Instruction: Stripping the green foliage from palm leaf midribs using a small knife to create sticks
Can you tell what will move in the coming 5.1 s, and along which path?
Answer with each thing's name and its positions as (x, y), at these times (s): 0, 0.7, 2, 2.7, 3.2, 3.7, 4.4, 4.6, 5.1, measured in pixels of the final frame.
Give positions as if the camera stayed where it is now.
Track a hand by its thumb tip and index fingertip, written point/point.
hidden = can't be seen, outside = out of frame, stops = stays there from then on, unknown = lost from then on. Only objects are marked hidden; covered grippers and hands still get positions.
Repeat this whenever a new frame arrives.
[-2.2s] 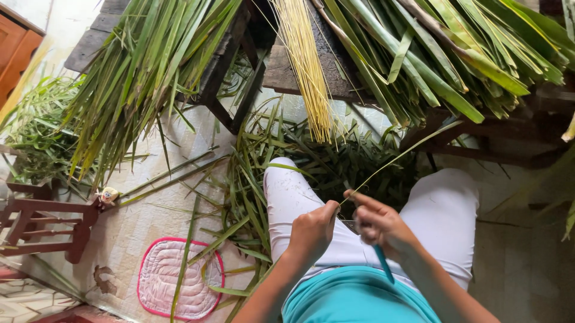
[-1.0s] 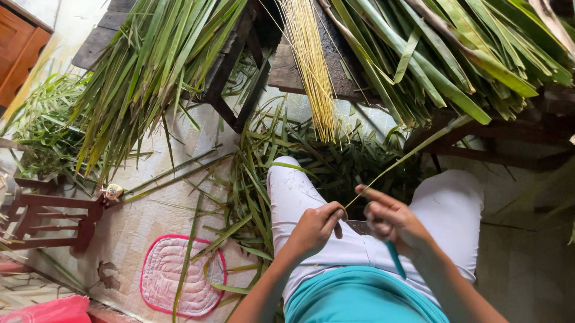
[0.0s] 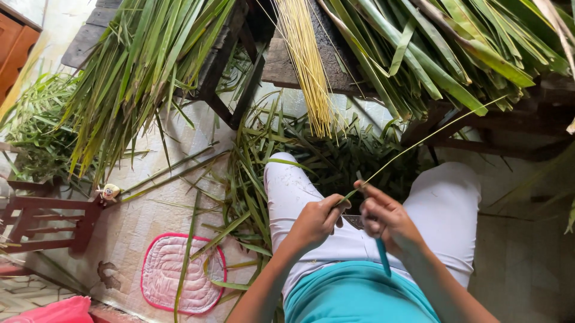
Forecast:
small knife with teal handle: (376, 233) (366, 242) (369, 230) (375, 234) (395, 218) (394, 219) (403, 220) (409, 210) (382, 236)
palm leaflet with thin midrib: (370, 178) (366, 188) (367, 180) (367, 182) (379, 168) (379, 170) (385, 170) (386, 170) (369, 179)
left hand: (340, 210)/(345, 211) (339, 207)/(341, 203) (339, 198)/(345, 185) (339, 206)/(342, 191) (340, 207)/(339, 219) (337, 208)/(340, 211) (337, 211)/(345, 225) (334, 213)/(341, 224) (326, 205)/(337, 187)
right hand: (370, 206)/(360, 184) (354, 222)/(345, 193) (358, 206)/(355, 185) (364, 203)/(357, 185) (385, 186)/(377, 166) (386, 187)/(377, 169) (393, 188)/(382, 168) (404, 177)/(395, 157) (366, 204)/(355, 184)

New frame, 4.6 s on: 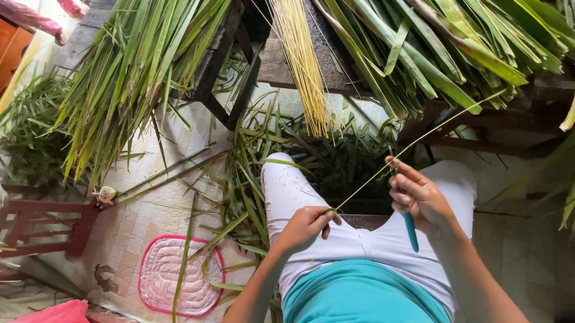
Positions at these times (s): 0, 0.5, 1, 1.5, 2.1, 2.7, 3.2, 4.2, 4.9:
small knife with teal handle: (405, 210) (379, 235) (363, 242) (365, 245) (384, 229) (367, 236) (369, 231) (404, 196) (385, 229)
palm leaflet with thin midrib: (382, 170) (366, 179) (364, 179) (364, 185) (384, 162) (403, 166) (404, 164) (401, 156) (402, 159)
left hand: (331, 214)/(339, 225) (323, 206)/(334, 188) (322, 208)/(331, 188) (333, 212)/(336, 194) (326, 219)/(333, 206) (343, 204)/(343, 192) (340, 208)/(348, 200) (325, 209)/(333, 198) (330, 205)/(341, 187)
right hand: (400, 177)/(391, 157) (362, 204)/(352, 184) (349, 213)/(341, 194) (353, 219)/(343, 197) (373, 204)/(363, 181) (357, 216)/(350, 191) (356, 208)/(352, 205) (401, 172)/(404, 154) (373, 200)/(362, 184)

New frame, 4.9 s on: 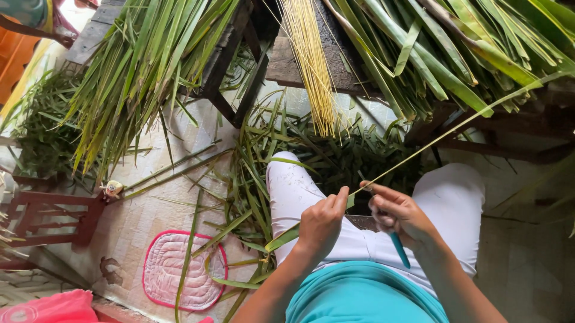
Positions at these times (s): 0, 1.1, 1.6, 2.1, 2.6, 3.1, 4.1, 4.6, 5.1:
small knife with teal handle: (390, 228) (396, 229) (422, 202) (406, 219) (372, 237) (386, 234) (377, 235) (386, 223) (401, 200)
palm leaflet with thin midrib: (409, 158) (419, 152) (419, 154) (416, 156) (425, 158) (439, 121) (444, 133) (445, 126) (440, 100)
left hand: (335, 203)/(346, 185) (344, 210)/(346, 217) (329, 214)/(333, 210) (326, 205)/(339, 188) (335, 203)/(348, 185) (338, 208)/(348, 195) (351, 208)/(358, 198) (346, 209)/(354, 200) (327, 205)/(333, 194)
right hand: (378, 199)/(368, 182) (383, 200)/(372, 182) (420, 171)/(411, 153) (398, 187)/(387, 169) (360, 209)/(353, 191) (377, 206)/(374, 183) (367, 209)/(361, 197) (375, 201)/(371, 185) (395, 178)/(396, 157)

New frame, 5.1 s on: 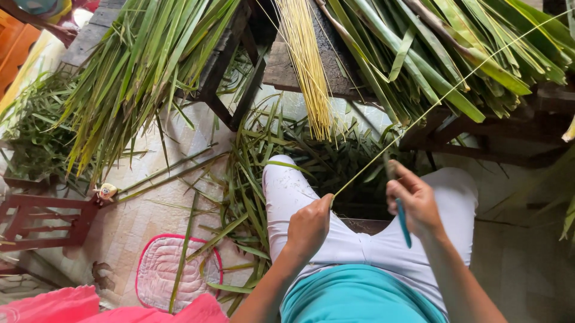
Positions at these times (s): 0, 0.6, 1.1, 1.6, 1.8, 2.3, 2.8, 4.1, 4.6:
small knife with teal handle: (398, 203) (396, 218) (369, 242) (388, 230) (375, 242) (405, 216) (402, 223) (405, 215) (370, 245)
palm leaflet with thin midrib: (436, 104) (439, 129) (444, 126) (447, 124) (450, 134) (445, 137) (444, 130) (448, 130) (457, 150)
left hand: (325, 207)/(331, 197) (328, 209)/(340, 194) (343, 208)/(341, 206) (339, 213)/(339, 212) (335, 210)/(341, 205) (331, 213)/(332, 209) (338, 215)/(342, 225) (330, 222)/(338, 219) (343, 213)/(343, 210)
right hand: (392, 181)/(393, 160) (391, 189)/(385, 169) (358, 215)/(352, 194) (379, 200)/(372, 177) (363, 212)/(356, 194) (399, 184)/(390, 165) (395, 192)/(385, 174) (403, 186)/(395, 165) (358, 226)/(352, 197)

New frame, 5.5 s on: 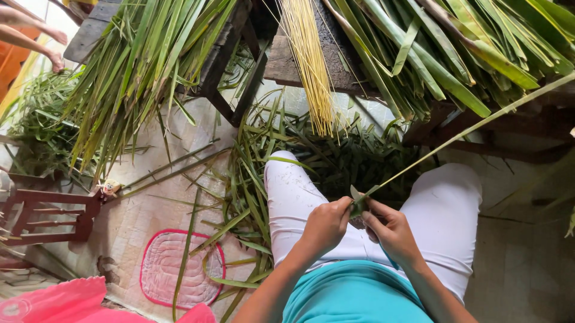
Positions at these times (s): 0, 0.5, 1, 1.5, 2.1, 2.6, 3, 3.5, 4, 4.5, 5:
small knife with teal handle: (375, 231) (381, 230) (399, 232) (380, 244) (383, 242) (415, 217) (383, 243) (393, 229) (426, 209) (376, 229) (383, 227)
palm leaflet with thin midrib: (463, 134) (458, 132) (444, 141) (450, 141) (446, 140) (445, 144) (446, 146) (439, 139) (307, 150) (285, 221) (361, 193)
left hand: (350, 210)/(349, 211) (348, 205)/(350, 207) (347, 213)/(348, 225) (351, 208)/(356, 217) (345, 212)/(346, 221) (325, 223)/(328, 232) (337, 226)/(340, 232) (344, 224)/(350, 225) (325, 199)/(330, 200) (343, 203)/(346, 195) (358, 205)/(361, 185)
right hand: (365, 217)/(358, 201) (369, 208)/(367, 185) (392, 201)/(381, 183) (369, 220)/(355, 199) (370, 216)/(360, 195) (414, 187)/(401, 167) (372, 222)/(358, 201) (386, 207)/(375, 186) (430, 183)/(425, 157) (371, 210)/(364, 190) (379, 208)/(373, 189)

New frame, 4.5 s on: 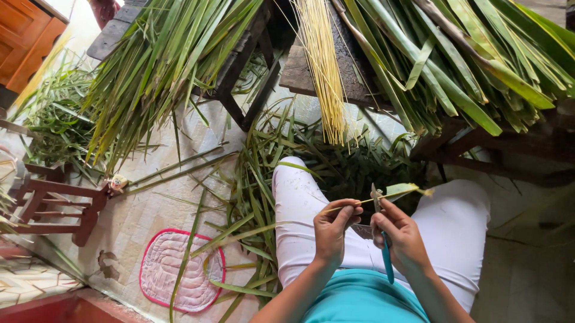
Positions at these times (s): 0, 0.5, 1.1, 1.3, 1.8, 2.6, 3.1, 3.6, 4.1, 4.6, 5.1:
small knife with teal handle: (383, 237) (389, 235) (395, 230) (403, 226) (406, 224) (382, 229) (403, 219) (404, 220) (394, 227) (395, 232) (413, 217)
palm leaflet with thin midrib: (292, 223) (369, 200) (379, 207) (377, 208) (369, 210) (366, 200) (368, 210) (362, 206) (368, 209) (365, 210) (355, 213)
left hand: (351, 208)/(354, 201) (366, 212)/(371, 192) (373, 212)/(380, 209) (370, 216)/(377, 214) (365, 216)/(370, 213) (363, 208)/(370, 208) (364, 218)/(370, 216) (355, 216)/(359, 214) (359, 218)/(366, 215) (356, 220)/(359, 218) (343, 227)/(345, 221)
right hand: (379, 218)/(372, 197) (386, 216)/(381, 197) (384, 213)/(416, 176) (394, 210)/(422, 173) (401, 202)/(397, 182) (371, 218)/(386, 180) (392, 202)/(401, 169) (401, 193)/(396, 175) (389, 203)/(386, 182) (388, 208)/(383, 190) (410, 193)/(404, 174)

